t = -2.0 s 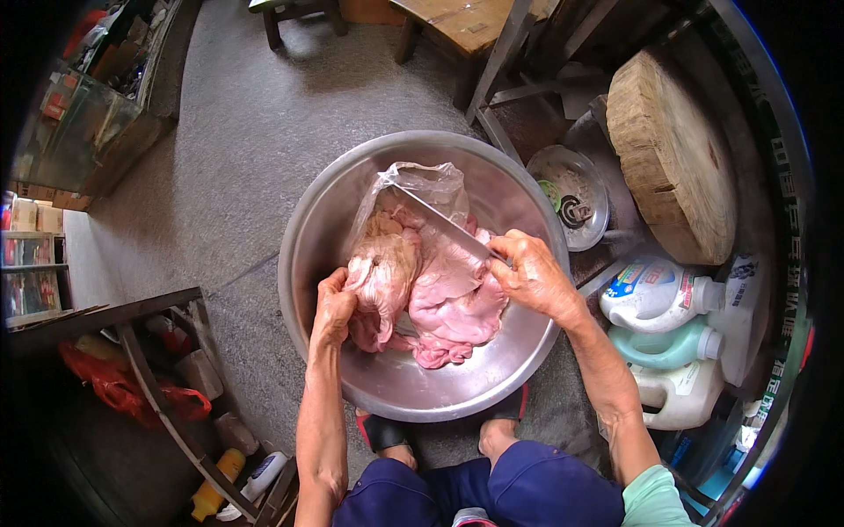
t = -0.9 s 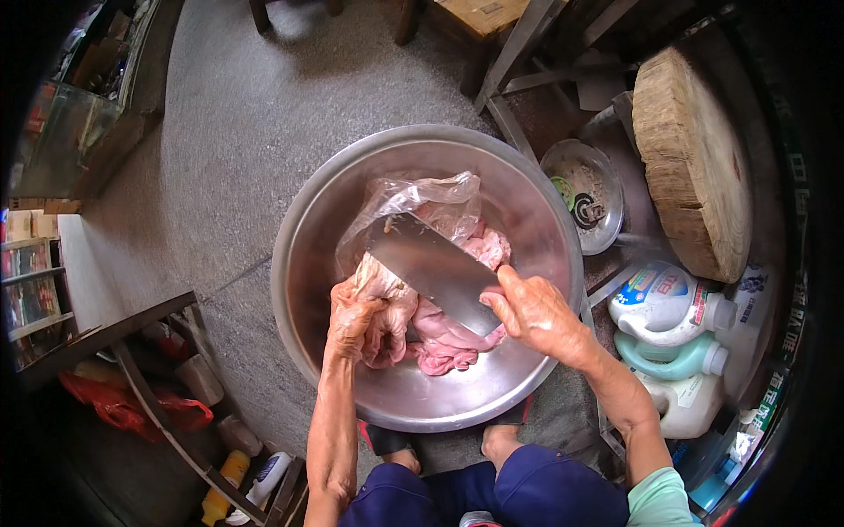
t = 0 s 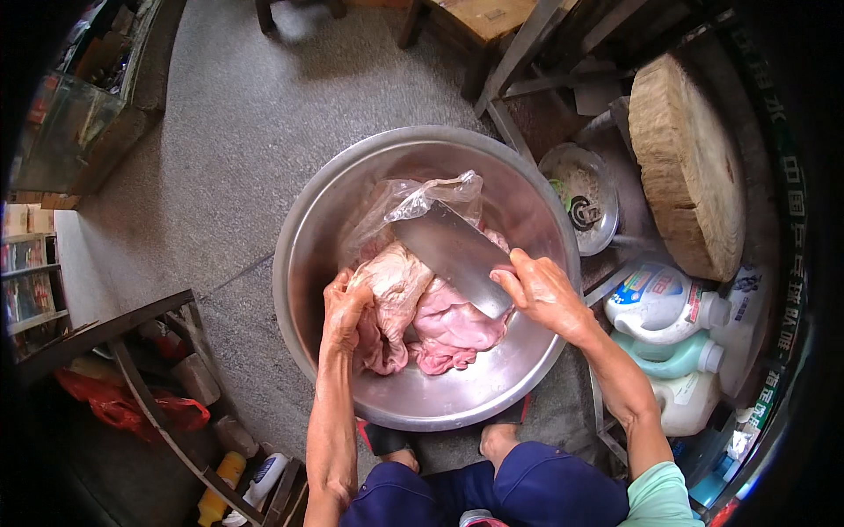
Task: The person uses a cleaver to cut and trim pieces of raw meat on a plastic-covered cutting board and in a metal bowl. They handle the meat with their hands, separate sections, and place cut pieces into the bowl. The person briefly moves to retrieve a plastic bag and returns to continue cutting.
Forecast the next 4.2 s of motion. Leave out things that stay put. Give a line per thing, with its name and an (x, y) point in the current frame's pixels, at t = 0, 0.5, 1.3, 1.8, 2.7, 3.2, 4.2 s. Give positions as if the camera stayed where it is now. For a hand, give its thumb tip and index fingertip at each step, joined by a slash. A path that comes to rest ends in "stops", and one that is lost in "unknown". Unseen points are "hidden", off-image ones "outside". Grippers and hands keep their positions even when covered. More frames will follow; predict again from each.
steel cleaver: (455, 256) (459, 249) (440, 268) (444, 263) (459, 240) (435, 269) (466, 234)
pale pink piece of raw tripe: (390, 298) (392, 297) (385, 302) (381, 305) (382, 294) (386, 297) (389, 274)
left hand: (369, 296)/(369, 282) (371, 291)/(380, 279) (381, 293)/(388, 266) (366, 288)/(372, 268) (362, 269)/(373, 258) (357, 256)/(367, 250) (355, 249)/(368, 242)
right hand: (495, 279)/(512, 273) (498, 269)/(517, 262) (486, 295)/(506, 289) (493, 290)/(515, 286) (498, 270)/(522, 273) (491, 306)/(515, 298) (504, 263)/(524, 255)

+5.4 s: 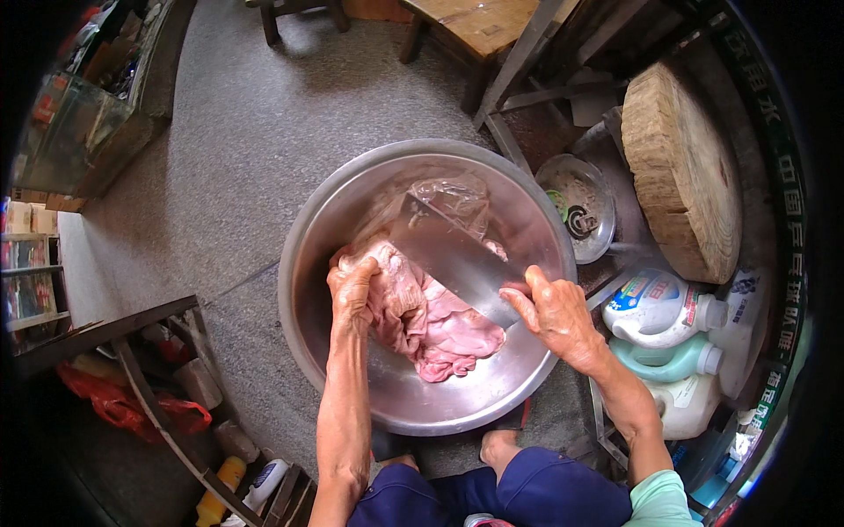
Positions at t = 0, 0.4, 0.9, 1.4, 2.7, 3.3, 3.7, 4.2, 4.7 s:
steel cleaver: (458, 260) (450, 255) (444, 270) (442, 271) (468, 260) (464, 250) (466, 248) (464, 260) (464, 260)
pale pink piece of raw tripe: (390, 292) (394, 295) (392, 299) (387, 298) (386, 292) (381, 293) (379, 303) (387, 324) (386, 324)
left hand: (374, 263)/(355, 247) (374, 276)/(372, 265) (375, 278)/(372, 267) (369, 283)/(371, 265) (366, 287)/(372, 269) (366, 282)/(345, 251) (367, 301)/(356, 268) (389, 344)/(387, 280) (371, 333)/(368, 286)
right hand: (505, 296)/(531, 291) (497, 289)/(521, 284) (492, 303)/(516, 295) (489, 308)/(511, 299) (504, 293)/(526, 290) (493, 272)/(514, 276) (499, 270)/(522, 270) (414, 329)/(405, 315) (416, 344)/(408, 331)

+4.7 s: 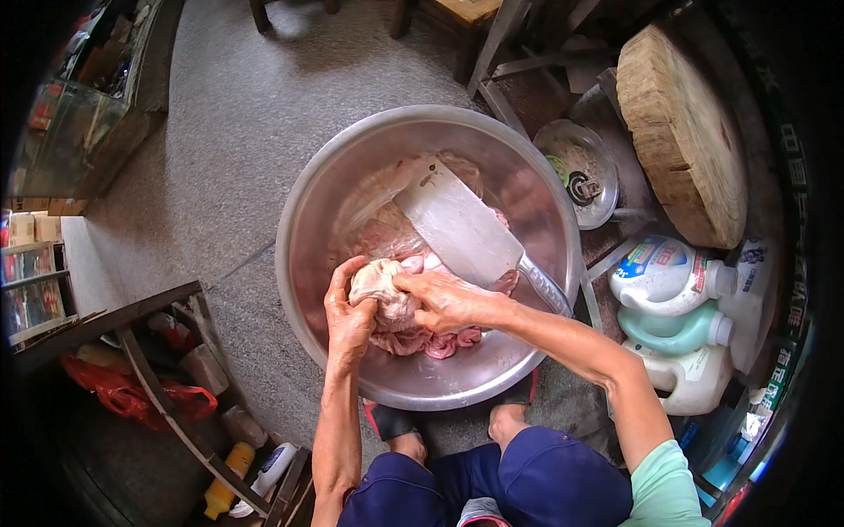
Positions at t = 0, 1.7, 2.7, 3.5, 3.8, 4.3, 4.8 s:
pale pink piece of raw tripe: (386, 295) (394, 307) (392, 297) (388, 310) (386, 313) (386, 316) (387, 325)
left hand: (372, 305)/(367, 258) (379, 306)/(390, 282) (386, 305)/(368, 305) (380, 319)/(386, 300) (383, 322)/(388, 307) (380, 326)/(386, 291) (396, 356)/(394, 291)
right hand: (417, 315)/(410, 301) (383, 268)/(369, 258) (413, 324)/(409, 298) (423, 317)/(417, 295) (420, 321)/(419, 298) (414, 324)/(414, 302) (405, 319)/(407, 306)

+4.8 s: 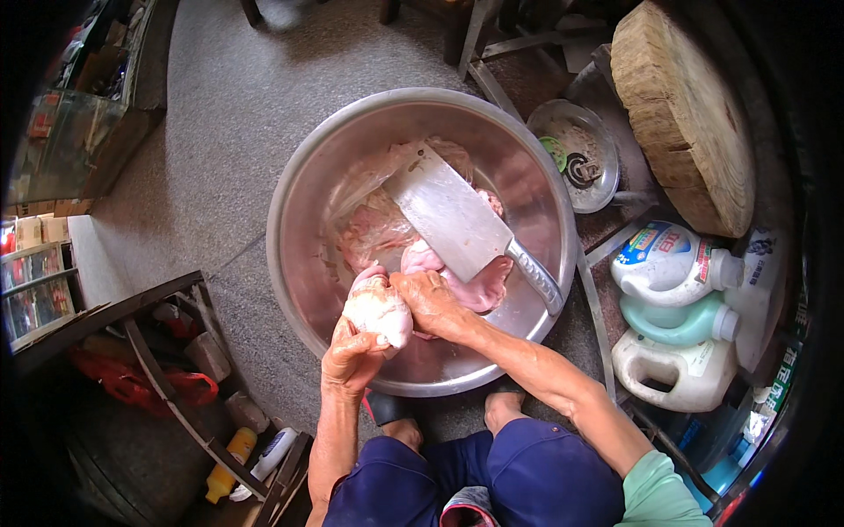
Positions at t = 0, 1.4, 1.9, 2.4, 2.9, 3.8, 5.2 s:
steel cleaver: (450, 212) (446, 215) (423, 221) (413, 218) (413, 200) (429, 192) (403, 225)
pale pink piece of raw tripe: (377, 310) (378, 248) (366, 253) (363, 253) (369, 245) (380, 238) (380, 277)
left hand: (381, 341)/(382, 276) (379, 241)/(377, 226) (377, 258)/(368, 247) (372, 257)/(368, 236) (365, 251)/(361, 231) (379, 249)/(378, 262) (370, 273)/(374, 250)
right hand: (398, 304)/(400, 291) (499, 260)/(523, 256) (482, 252)/(504, 237) (477, 250)/(498, 236) (477, 238)/(500, 220) (484, 222)/(507, 207) (470, 255)/(490, 235)

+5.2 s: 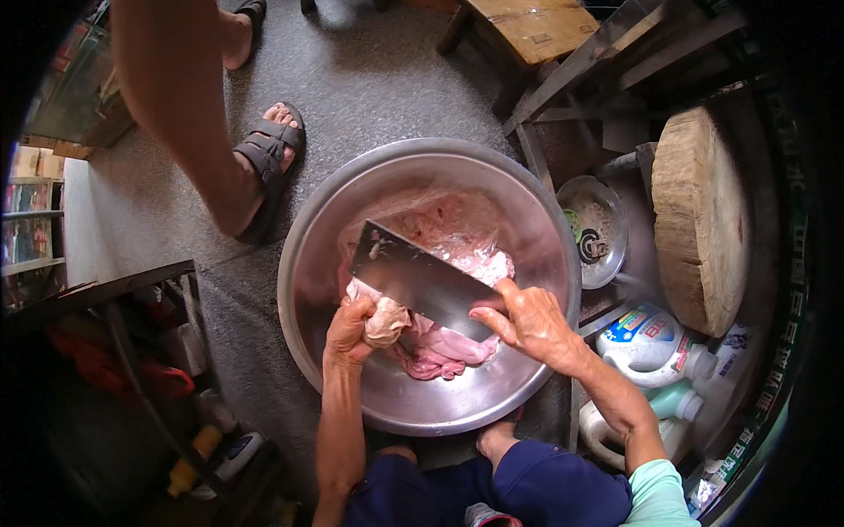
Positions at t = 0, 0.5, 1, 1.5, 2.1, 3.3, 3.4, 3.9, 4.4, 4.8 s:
steel cleaver: (425, 279) (429, 270) (424, 278) (471, 245) (468, 257) (451, 272) (475, 251) (456, 270) (448, 278) (476, 241)
pale pink piece of raw tripe: (382, 315) (380, 302) (381, 308) (391, 302) (387, 298) (383, 313) (387, 311) (388, 314) (388, 318) (384, 290)
left hand: (373, 309)/(381, 287) (379, 308)/(390, 289) (377, 307)/(388, 281) (363, 337)/(374, 318) (381, 306)/(378, 289) (386, 358)/(383, 307) (390, 360)/(383, 305) (399, 355)/(397, 312) (390, 354)/(409, 329) (389, 308)/(378, 293)
right hand: (479, 318)/(501, 302) (488, 312)/(513, 295) (485, 321)/(509, 305) (508, 290)/(534, 286) (507, 304)/(527, 301) (503, 315)/(522, 305) (515, 296)/(537, 290) (506, 312)/(520, 297) (500, 319)/(520, 303) (514, 287)/(534, 285)

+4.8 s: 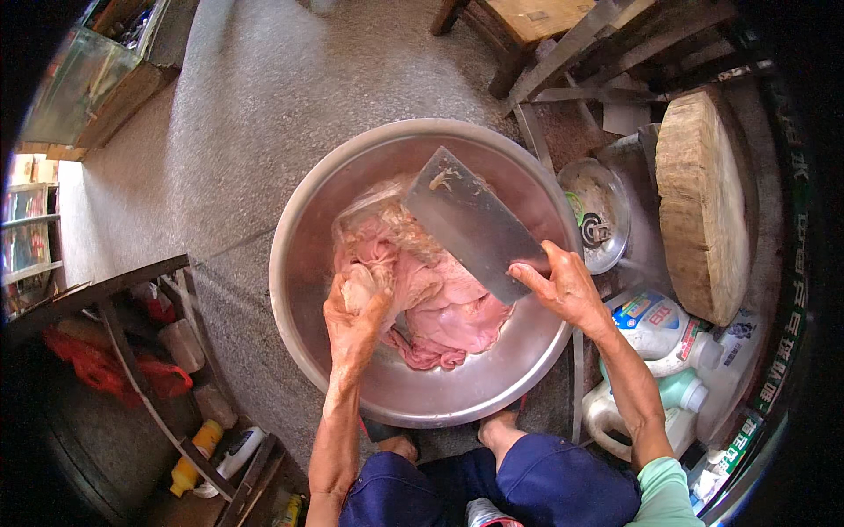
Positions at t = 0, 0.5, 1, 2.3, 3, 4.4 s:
steel cleaver: (475, 224) (473, 226) (470, 223) (450, 247) (439, 253) (443, 235)
pale pink piece of raw tripe: (380, 277) (373, 292) (370, 306) (389, 302) (389, 302) (381, 292)
left hand: (385, 295)/(374, 280) (352, 326)/(357, 311) (374, 295)/(361, 308) (383, 326)/(398, 280) (376, 319)/(386, 270) (369, 314)/(372, 270)
right hand: (515, 271)/(537, 268) (517, 267)/(541, 263) (517, 262)/(542, 254) (507, 284)/(524, 261) (496, 286)/(517, 269) (499, 275)/(525, 263)

